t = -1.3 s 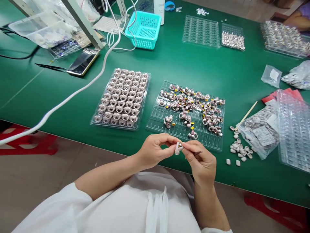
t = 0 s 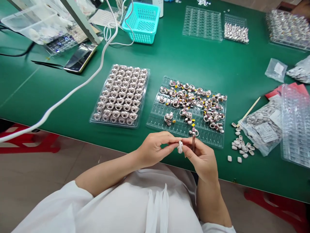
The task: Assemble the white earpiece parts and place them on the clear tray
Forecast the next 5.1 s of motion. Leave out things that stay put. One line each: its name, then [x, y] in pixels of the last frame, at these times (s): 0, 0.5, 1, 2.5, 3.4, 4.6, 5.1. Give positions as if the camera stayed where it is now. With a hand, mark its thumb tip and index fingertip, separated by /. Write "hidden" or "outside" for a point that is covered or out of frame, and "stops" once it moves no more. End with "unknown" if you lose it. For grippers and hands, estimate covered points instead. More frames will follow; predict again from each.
white ear-clip earpiece: [180, 147] [182, 149] [180, 151] [186, 163] [183, 151] [172, 151] [167, 148]
metal tweezers: [194, 145] [195, 146] [193, 151] [200, 174] [190, 156] [168, 156] [165, 152]
left hand: [176, 145]/[184, 142] [178, 148]/[191, 143] [178, 149]/[190, 144] [183, 172]/[191, 147] [182, 157]/[187, 147] unknown
right hand: [183, 147]/[180, 141] [185, 148]/[181, 144] [183, 150]/[180, 149] [183, 163]/[179, 158] [181, 152]/[180, 148] [170, 154]/[172, 153] [165, 151]/[167, 151]

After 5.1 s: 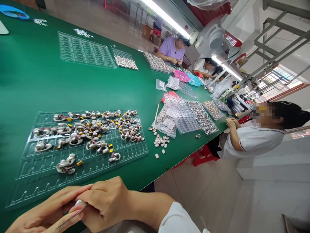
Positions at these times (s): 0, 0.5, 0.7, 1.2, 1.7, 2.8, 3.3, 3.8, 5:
white ear-clip earpiece: [79, 205] [78, 205] [80, 213] outside outside outside stops
white ear-clip earpiece: hidden hidden hidden hidden hidden [97, 145] [100, 147] [89, 175] [81, 197]
metal tweezers: [73, 217] [75, 213] [77, 216] [83, 223] [95, 208] [120, 146] [110, 140] [109, 158] [103, 181]
right hand: [73, 215]/[79, 210] [70, 217]/[69, 201] [83, 218]/[70, 208] [61, 231]/[47, 210] [81, 214]/[67, 211] [114, 148]/[113, 148] [101, 141]/[104, 144] [97, 167]/[102, 168] [95, 192]/[92, 190]

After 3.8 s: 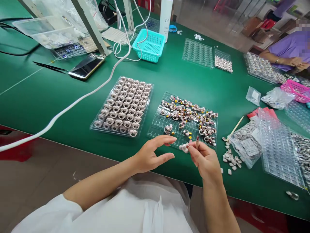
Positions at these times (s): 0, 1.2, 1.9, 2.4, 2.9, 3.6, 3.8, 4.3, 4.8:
white ear-clip earpiece: [184, 148] [179, 159] [177, 157] [178, 159] [177, 156] [177, 157] [177, 157] [176, 159] [175, 161]
metal tweezers: [197, 145] [188, 159] [190, 168] [187, 158] [187, 164] [188, 165] [188, 165] [187, 169] [188, 168]
left hand: [173, 155]/[178, 142] [175, 157]/[179, 153] [176, 156]/[179, 154] [179, 160]/[181, 156] [180, 157]/[178, 152] [176, 156]/[179, 154] [176, 157]/[181, 153] [176, 158]/[180, 155] [178, 163]/[177, 159]
right hand: [190, 146]/[187, 148] [182, 161]/[181, 158] [181, 162]/[180, 158] [181, 160]/[179, 158] [179, 161]/[179, 157] [179, 160]/[179, 157] [179, 160]/[179, 156] [177, 162]/[178, 158] [178, 164]/[178, 162]

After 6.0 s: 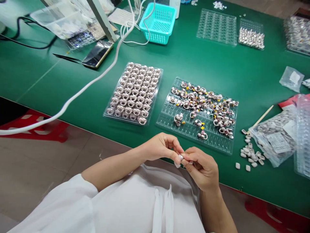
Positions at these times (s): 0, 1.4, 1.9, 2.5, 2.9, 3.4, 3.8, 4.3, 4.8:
white ear-clip earpiece: [179, 161] [133, 121] [134, 118] stops
white earpiece with yellow tab: [199, 123] [199, 123] [199, 123] [199, 123] [198, 123] [189, 143] [181, 148] [190, 158] [189, 152]
metal tweezers: [195, 164] [186, 157] [220, 155] [216, 138] [201, 122] [198, 156] [220, 174] [215, 167] [203, 160]
left hand: [184, 164]/[180, 154] [127, 123]/[134, 125] [167, 132]/[177, 130] [177, 128]/[183, 121] [177, 128]/[184, 121] [192, 149]/[193, 143] [185, 148]/[188, 146] [185, 155]/[199, 157] [187, 150]/[194, 148]
right hand: [184, 162]/[183, 161] [181, 155]/[176, 152] [211, 148]/[209, 146] [212, 135]/[208, 133] [199, 124]/[197, 124] [192, 146]/[190, 141] [201, 156]/[201, 148] [200, 157]/[198, 154] [192, 151]/[189, 149]

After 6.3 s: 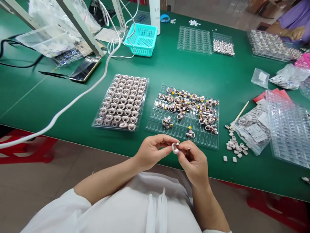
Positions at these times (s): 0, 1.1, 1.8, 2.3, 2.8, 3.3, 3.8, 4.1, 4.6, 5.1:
metal tweezers: [188, 155] [188, 150] [189, 149] [186, 155] [185, 155] [185, 154] [184, 152] [185, 147] [183, 145] [181, 145]
left hand: [176, 147]/[177, 143] [178, 144]/[178, 142] [179, 147]/[179, 144] [181, 148]/[179, 147] [178, 149]/[177, 149] [178, 153]/[175, 152] [177, 152]/[177, 149] [177, 152]/[177, 148] stops

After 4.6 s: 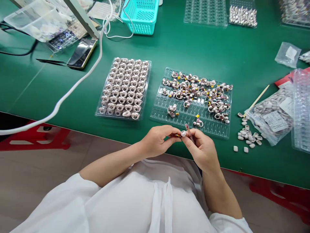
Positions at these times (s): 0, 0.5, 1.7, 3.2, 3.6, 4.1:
white earpiece with yellow tab: [184, 134] [182, 134] [181, 137] [179, 130] [181, 132] [181, 133]
metal tweezers: [190, 135] [188, 135] [181, 150] [215, 153] [219, 158] [212, 153]
left hand: [179, 138]/[182, 137] [179, 138]/[182, 137] [179, 133]/[180, 137] [183, 132]/[183, 129] [184, 132]/[185, 130] [185, 135]/[185, 131]
right hand: [184, 137]/[183, 139] [182, 137]/[181, 140] [184, 147]/[178, 143] [202, 149]/[199, 144] [203, 153]/[207, 146] [198, 149]/[202, 143]

